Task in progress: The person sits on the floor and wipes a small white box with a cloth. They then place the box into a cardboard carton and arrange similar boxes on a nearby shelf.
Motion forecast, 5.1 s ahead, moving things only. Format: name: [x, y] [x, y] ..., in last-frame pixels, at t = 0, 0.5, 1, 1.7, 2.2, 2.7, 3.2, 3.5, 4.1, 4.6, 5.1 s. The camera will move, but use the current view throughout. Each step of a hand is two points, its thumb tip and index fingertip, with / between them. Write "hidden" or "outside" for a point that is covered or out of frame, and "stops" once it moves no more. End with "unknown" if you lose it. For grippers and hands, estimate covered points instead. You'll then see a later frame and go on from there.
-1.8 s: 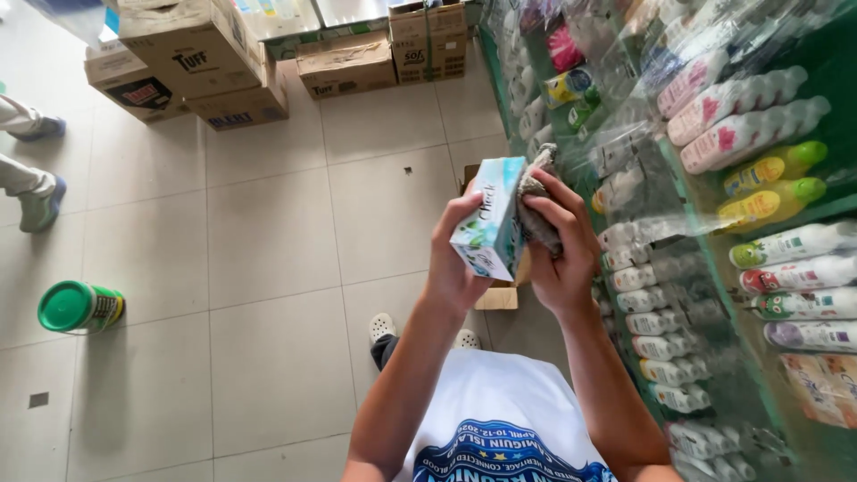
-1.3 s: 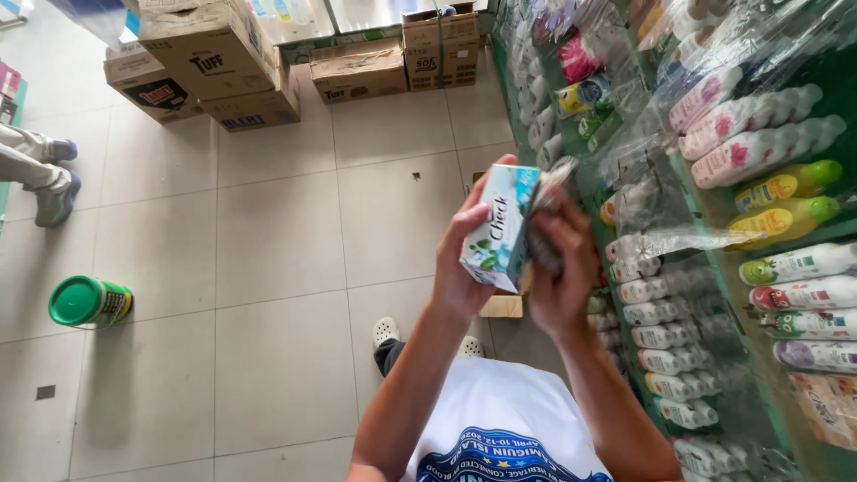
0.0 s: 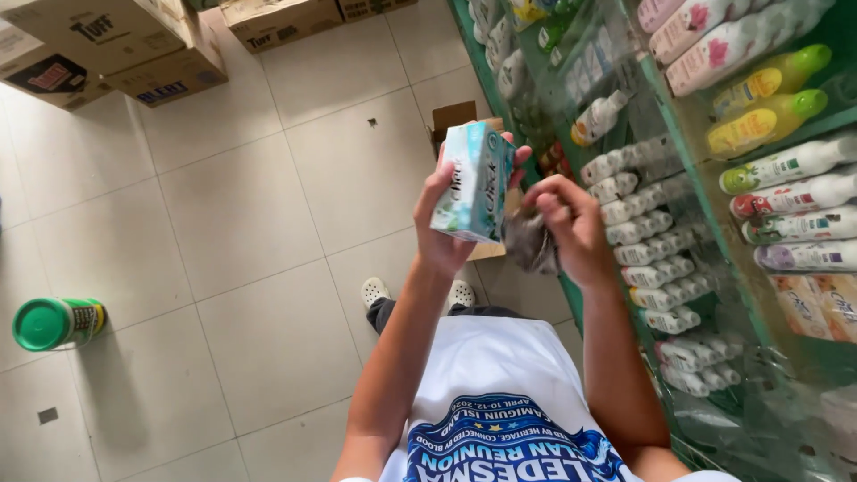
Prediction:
teal and white Check soap box: [473, 182] [494, 157] [471, 178] [458, 217] [458, 224] [454, 222] [455, 215] [439, 202] [439, 202] hidden hidden
gray cleaning cloth: [530, 241] [511, 223] [484, 208] [460, 243] [459, 249] [457, 247] [458, 239] [455, 220] [535, 219] [571, 390] [685, 417]
clear plastic shelf cover: hidden hidden hidden hidden hidden hidden hidden hidden hidden [734, 359] [763, 417]
left hand: [442, 164]/[464, 122] [520, 197]/[496, 147] [447, 184]/[449, 169] [438, 229]/[448, 208] [440, 230]/[441, 213] [430, 226]/[437, 208] [423, 229]/[435, 213] [449, 238]/[451, 221] [521, 224]/[530, 215] [602, 382]/[615, 381] [661, 400]/[687, 406]
right hand: [543, 204]/[523, 210] [483, 226]/[513, 202] [467, 205]/[483, 206] [456, 233]/[465, 232] [456, 240]/[464, 238] [458, 237]/[465, 234] [459, 232]/[464, 227] [460, 209]/[454, 205] [525, 228]/[551, 214] [569, 380]/[573, 390] [690, 412]/[760, 451]

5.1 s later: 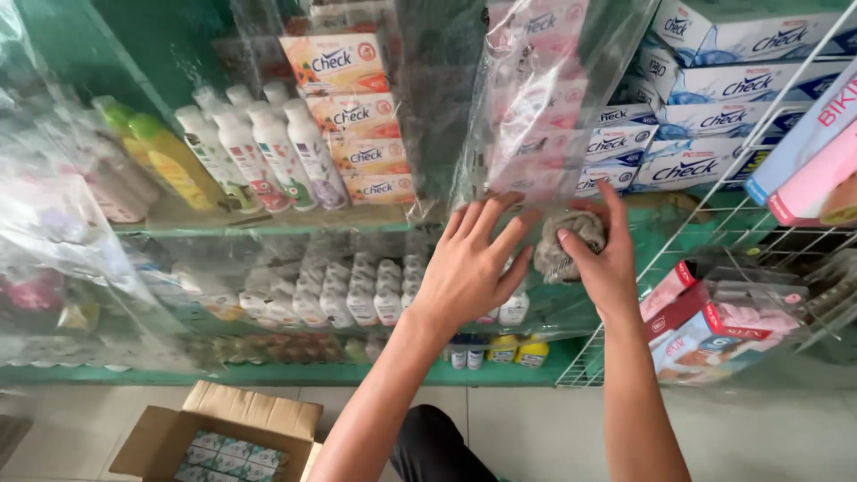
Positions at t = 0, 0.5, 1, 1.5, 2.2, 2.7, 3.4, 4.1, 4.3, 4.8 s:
gray cleaning cloth: [568, 244] [463, 298] [379, 225] [346, 223] [411, 205] [417, 197] [405, 194] [413, 189] stops
clear plastic shelf cover: [536, 120] [468, 93] [343, 58] [288, 53] [207, 83] [205, 87] [212, 74] [236, 31] [240, 42] [227, 53]
pink Check soap box: [536, 27] [536, 27] [536, 27] [536, 27] [536, 27] [536, 27] [536, 27] [536, 27] [536, 27] [510, 28]
left hand: [528, 242]/[534, 213] [448, 215]/[415, 130] [295, 142]/[337, 105] [339, 127]/[260, 19] [194, 102]/[228, 82] [182, 119]/[207, 73] [201, 143]/[229, 87] [207, 158]/[236, 96] [215, 159]/[241, 101] [219, 158]/[241, 104]
right hand: [561, 237]/[603, 183] [447, 312]/[435, 258] [368, 226]/[380, 139] [350, 219]/[364, 113] [422, 229]/[424, 181] [444, 207]/[437, 186] [438, 225]/[420, 175] [432, 160]/[434, 150] [484, 52]/[477, 26] [539, 36]/outside

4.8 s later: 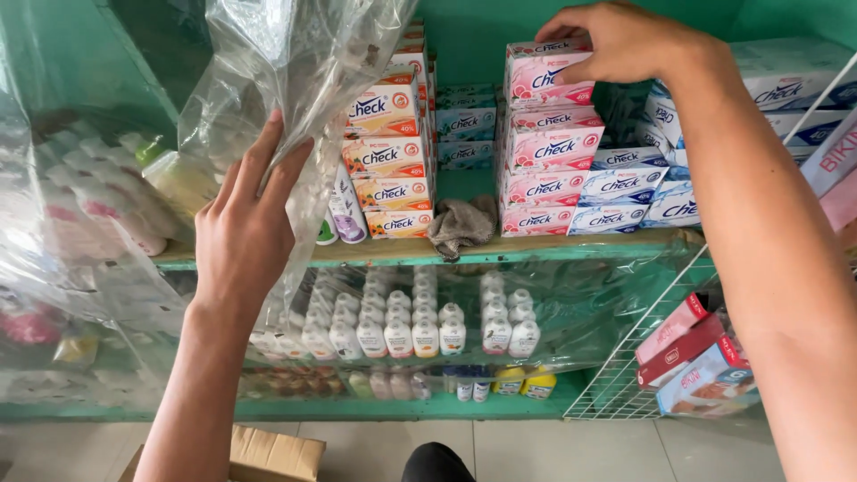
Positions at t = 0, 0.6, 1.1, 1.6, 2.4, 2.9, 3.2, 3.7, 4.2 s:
clear plastic shelf cover: [288, 94] [287, 107] [287, 109] [285, 116] [280, 123] [294, 100] [296, 99] [304, 81] [313, 65]
pink Check soap box: [550, 75] [539, 78] [528, 86] [529, 72] stops
teal and white Check soap box: [466, 91] [466, 91] [466, 91] [466, 91] [466, 91] [466, 91] [466, 91] [466, 91] [451, 99]
left hand: [273, 192]/[301, 142] [275, 191]/[303, 143] [278, 192]/[303, 143] [280, 194]/[310, 143] [280, 195]/[310, 144] [275, 195]/[307, 144] [286, 190]/[310, 147] [276, 199]/[300, 156] [280, 205]/[300, 159]
right hand: [571, 80]/[545, 37] [556, 83]/[545, 56] [559, 94]/[542, 79] [551, 117]/[546, 96] [561, 153]/[542, 102] [516, 95]/[515, 70] [466, 105]/[456, 96] [483, 130]/[488, 114] [484, 136]/[478, 117]

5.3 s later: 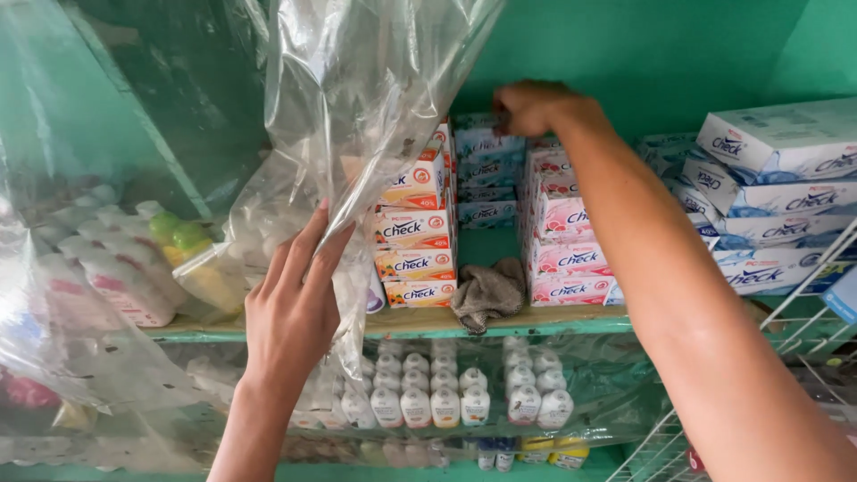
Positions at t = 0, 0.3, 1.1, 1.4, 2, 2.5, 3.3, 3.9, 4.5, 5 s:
gray cleaning cloth: [489, 293] [489, 293] hidden hidden hidden hidden hidden hidden [552, 319] outside
clear plastic shelf cover: [341, 161] [345, 155] [386, 354] [386, 354] [386, 354] [386, 354] [386, 354] [531, 273] [438, 261] hidden
teal and white Check soap box: [487, 133] [505, 99] outside outside outside outside outside outside outside outside
left hand: [319, 272]/[341, 223] [331, 282]/[364, 230] outside outside outside outside outside/[447, 463] outside/[642, 411] [551, 391]/[477, 316] outside
right hand: [506, 139]/[505, 118] [515, 89]/[508, 66] outside/[397, 473] outside outside outside [663, 389]/[654, 366] [606, 387]/[591, 334] [534, 316]/[534, 285] outside/[407, 460]

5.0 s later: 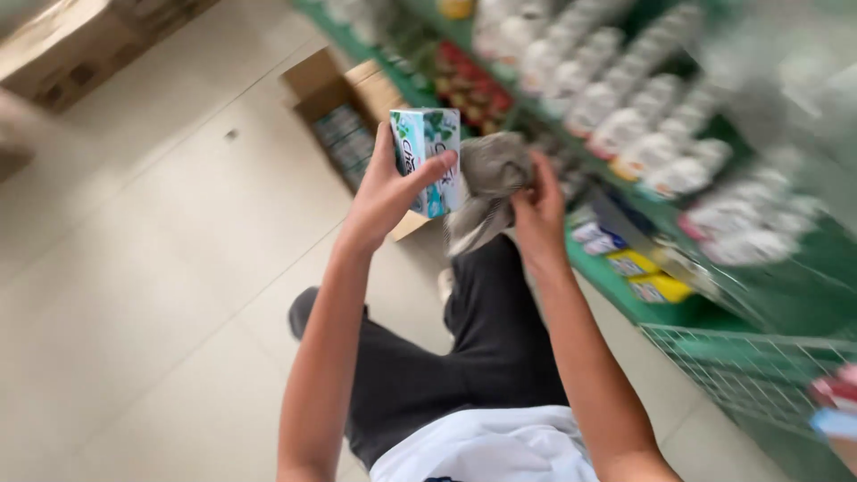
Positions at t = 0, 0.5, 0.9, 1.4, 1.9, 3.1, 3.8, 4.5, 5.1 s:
gray cleaning cloth: [490, 181] [312, 121] outside outside outside outside outside outside outside
teal and white Check soap box: [427, 161] [268, 103] outside outside outside outside outside outside outside
left hand: [468, 159]/[430, 138] [245, 100]/[254, 83] outside outside outside outside outside outside outside
right hand: [511, 193]/[522, 153] [324, 174]/[313, 115] outside outside outside outside outside outside outside

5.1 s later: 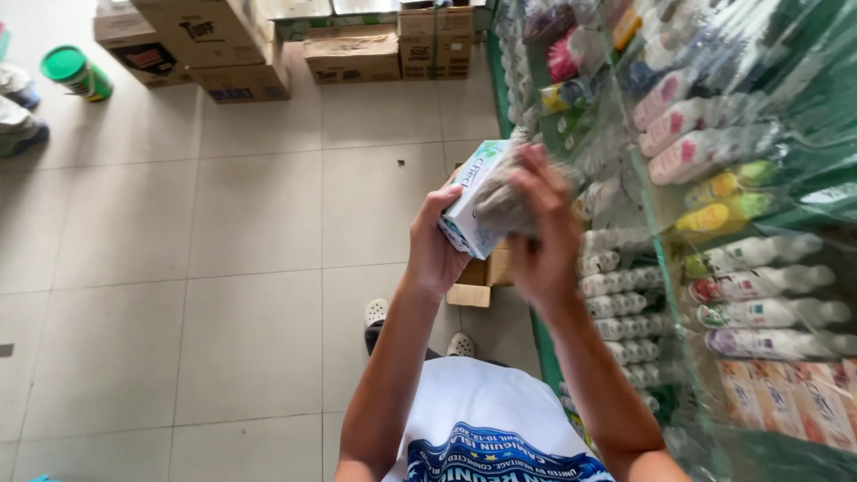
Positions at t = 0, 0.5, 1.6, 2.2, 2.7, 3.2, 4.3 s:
gray cleaning cloth: [516, 194] [511, 205] [536, 205] [546, 185] [517, 226] [554, 196] [554, 199]
teal and white Check soap box: [479, 198] [492, 184] [514, 198] [507, 207] [519, 188] [510, 200] [494, 192]
left hand: [457, 182]/[481, 157] [470, 184]/[486, 152] [490, 192]/[507, 159] [489, 193]/[512, 152] [483, 197]/[510, 157] [485, 195]/[508, 149] [456, 184]/[484, 166]
right hand: [519, 215]/[509, 169] [513, 230]/[501, 182] [540, 214]/[535, 197] [530, 190]/[547, 160] [504, 239]/[521, 195] [544, 203]/[561, 172] [535, 207]/[559, 177]

